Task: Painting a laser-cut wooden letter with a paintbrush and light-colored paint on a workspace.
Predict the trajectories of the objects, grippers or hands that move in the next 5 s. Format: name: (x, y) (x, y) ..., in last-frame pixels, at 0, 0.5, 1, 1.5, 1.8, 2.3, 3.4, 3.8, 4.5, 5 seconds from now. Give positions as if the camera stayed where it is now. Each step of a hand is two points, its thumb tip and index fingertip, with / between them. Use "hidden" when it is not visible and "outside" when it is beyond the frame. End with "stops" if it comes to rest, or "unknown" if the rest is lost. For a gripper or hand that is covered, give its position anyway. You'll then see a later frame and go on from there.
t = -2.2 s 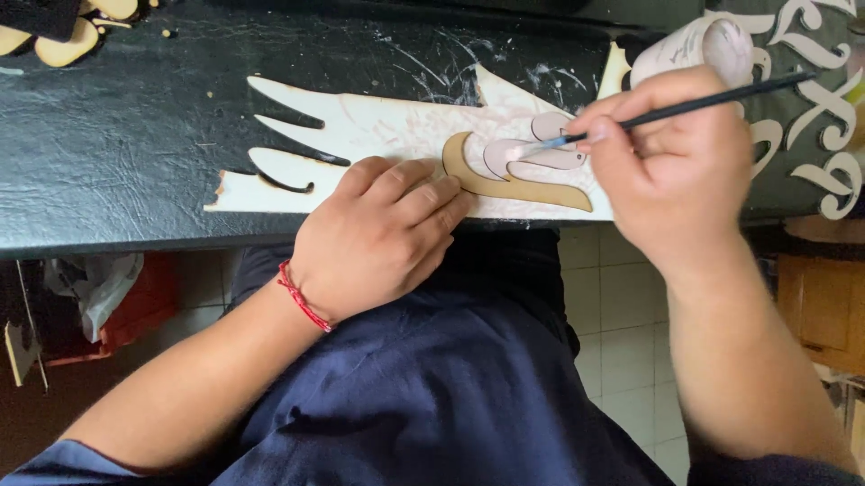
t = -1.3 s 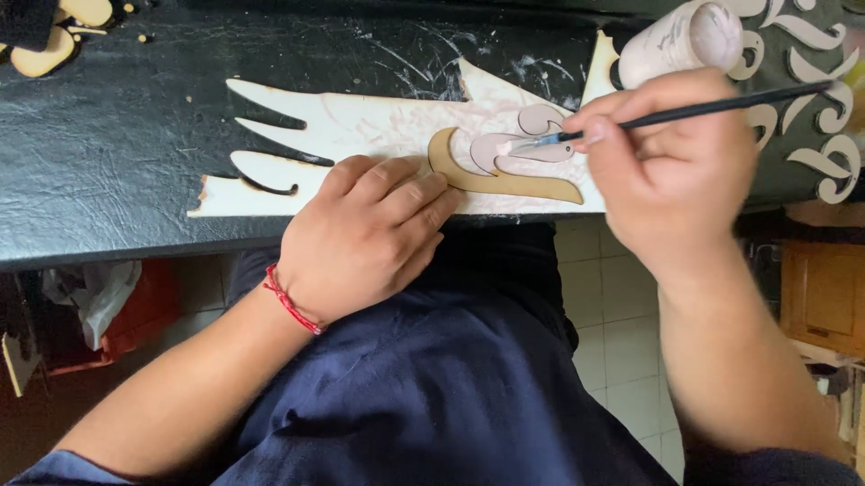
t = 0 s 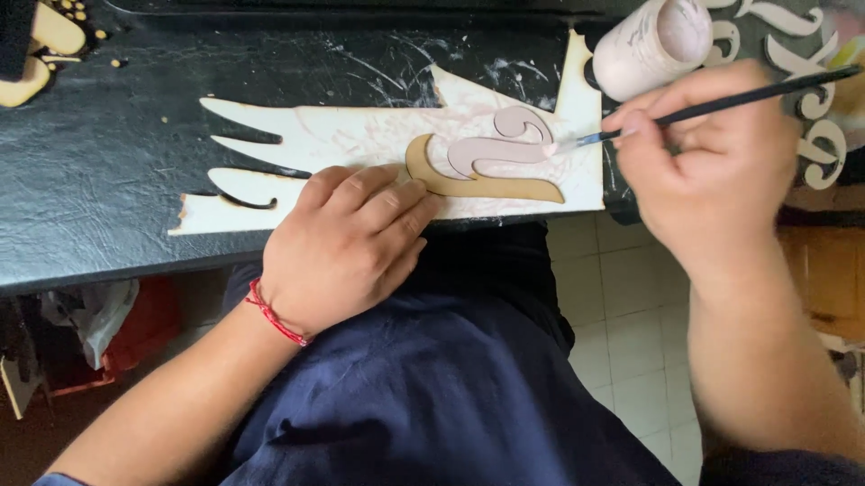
black-handled paintbrush: (701, 109) (653, 66) (624, 78) (616, 106) (624, 141) (627, 142) (636, 146) (657, 197) (678, 199) (673, 193)
right hand: (642, 112)/(661, 109) (570, 76)/(596, 72) (545, 84)/(564, 83) (534, 105)/(547, 117) (552, 133)/(574, 137) (572, 132)/(601, 136) (575, 144)/(577, 164) (630, 187)/(660, 184) (656, 180)/(675, 204) (664, 168)/(684, 183)

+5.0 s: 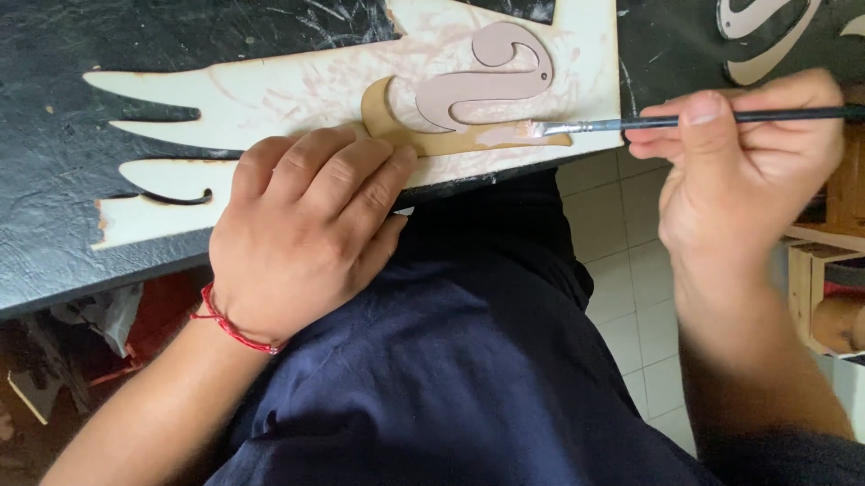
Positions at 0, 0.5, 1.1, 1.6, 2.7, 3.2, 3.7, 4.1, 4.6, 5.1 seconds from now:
black-handled paintbrush: (716, 119) (735, 135) (741, 124) (742, 129) (745, 124) (758, 140) outside outside outside outside
right hand: (705, 85)/(732, 102) (763, 107)/(753, 123) (743, 78)/(702, 119) (723, 85)/(685, 117) (722, 81)/(685, 115) (753, 98)/(707, 131) outside outside outside outside

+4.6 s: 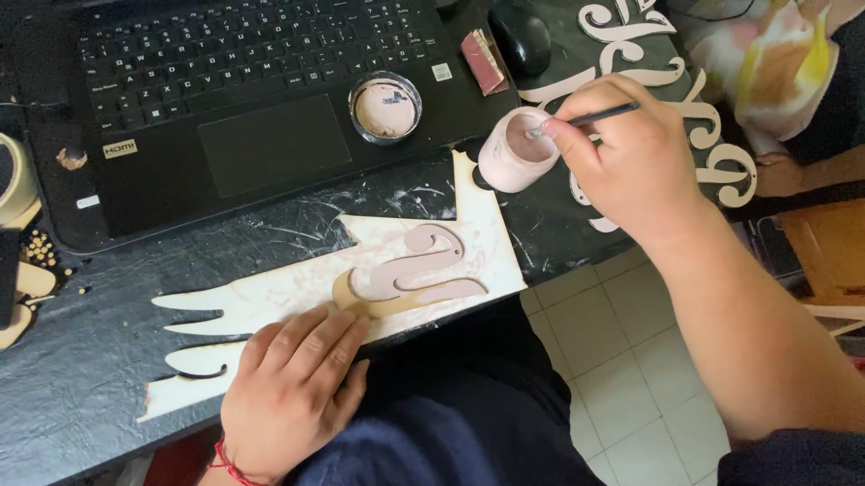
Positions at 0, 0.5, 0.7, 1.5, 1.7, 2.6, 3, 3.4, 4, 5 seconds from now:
black-handled paintbrush: (578, 121) (701, 129) (608, 233) (525, 273) (517, 272) (518, 254) (517, 258) (562, 243) (575, 246) (602, 258)
right hand: (552, 118)/(567, 121) (735, 106)/(718, 118) (637, 226)/(634, 237) (507, 265)/(523, 267) (482, 264)/(495, 271) (472, 249)/(483, 257) (463, 252)/(476, 259) (527, 228)/(541, 242) (543, 231)/(551, 244) (558, 243)/(560, 261)

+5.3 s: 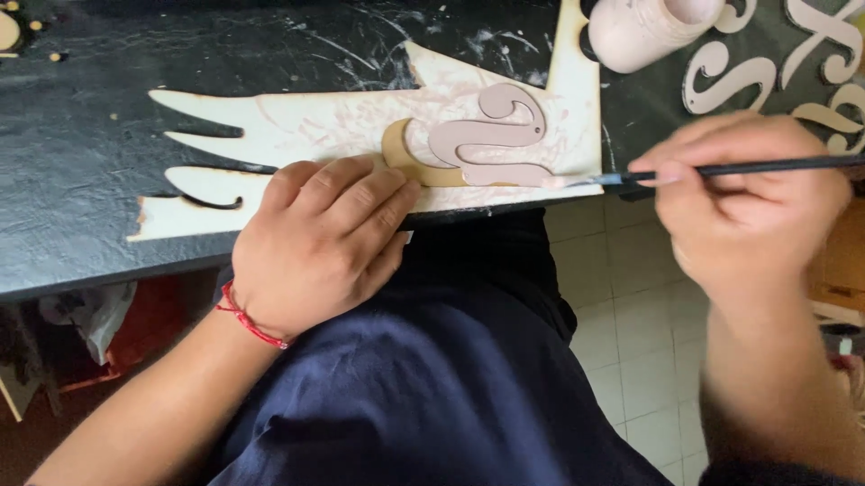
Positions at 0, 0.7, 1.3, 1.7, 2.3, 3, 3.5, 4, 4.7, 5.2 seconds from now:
black-handled paintbrush: (723, 170) (661, 149) (681, 149) (683, 154) (698, 160) (730, 163) (734, 170) (697, 160) (748, 176) (658, 134)
left hand: (410, 231)/(417, 182) (409, 233)/(413, 181) (412, 231)/(416, 182) (413, 231)/(418, 181) (412, 231)/(418, 181) (414, 229)/(420, 182) (414, 229)/(420, 182) (412, 232)/(419, 182) (413, 233)/(418, 183) (401, 247)/(403, 212)
right hand: (663, 142)/(668, 163) (588, 124)/(593, 149) (622, 125)/(636, 143) (615, 134)/(629, 150) (631, 138)/(647, 150) (671, 137)/(676, 159) (669, 149)/(678, 166) (611, 145)/(619, 158) (708, 150)/(703, 168) (611, 146)/(621, 123)

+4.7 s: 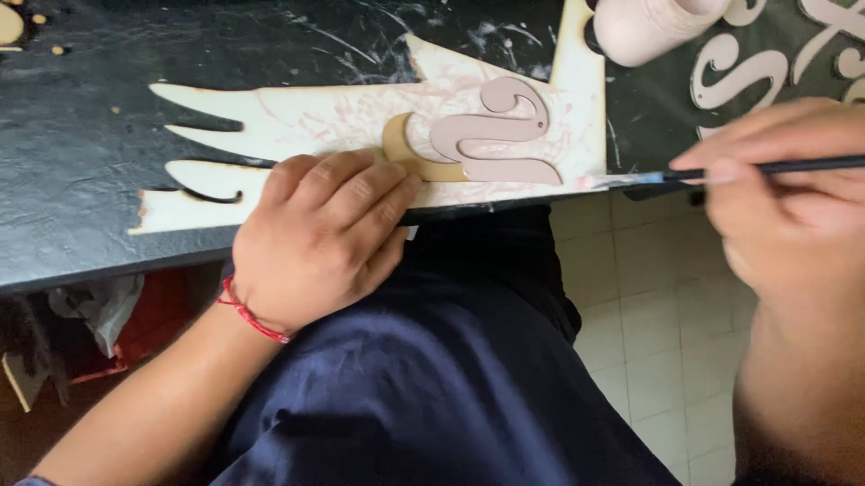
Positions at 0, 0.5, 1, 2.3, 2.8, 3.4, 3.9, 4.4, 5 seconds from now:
black-handled paintbrush: (757, 169) (662, 123) (663, 120) (753, 238) (740, 253) (733, 240) (802, 226) (780, 231) (786, 224)
laser-cut wooden script letter: (473, 134) (473, 134) (472, 138) (416, 154) (476, 159) (528, 143) (500, 184) (470, 178) (477, 185)
left hand: (412, 226)/(418, 175) (400, 239)/(402, 204) (393, 232)/(387, 159) (339, 105)/(374, 104) (452, 74)/(488, 95) (520, 258)/(537, 203) (551, 101)/(526, 72) (539, 117)/(522, 113) (396, 130)/(408, 104)
right hand: (716, 142)/(710, 160) (613, 136)/(624, 113) (574, 141)/(588, 129) (808, 263)/(741, 234) (794, 284)/(733, 244) (780, 243)/(739, 231) (864, 233)/(798, 224) (828, 232)/(798, 215) (844, 229)/(770, 222)

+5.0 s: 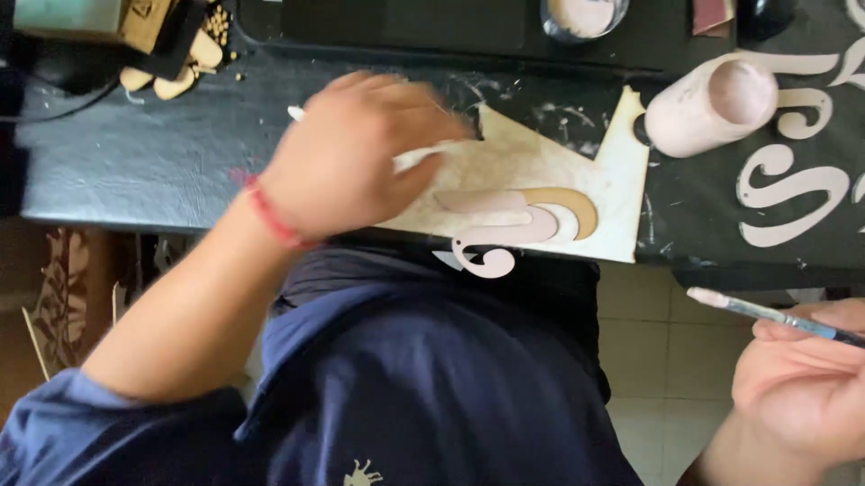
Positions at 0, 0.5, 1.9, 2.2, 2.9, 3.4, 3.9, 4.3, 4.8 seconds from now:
black-handled paintbrush: (824, 331) (718, 231) (671, 172) (692, 174) (677, 191) (692, 189) (727, 185) (705, 190) (719, 204)
left hand: (452, 164)/(465, 147) (416, 221)/(423, 184) (425, 190)/(428, 193) stops
right hand: outside/(809, 326) (739, 226)/(725, 239) (594, 173)/(616, 173) (615, 176)/(625, 176) (588, 189)/(608, 192) (599, 187)/(619, 188) (632, 179)/(654, 184) (626, 171)/(650, 185) (644, 180)/(667, 197)

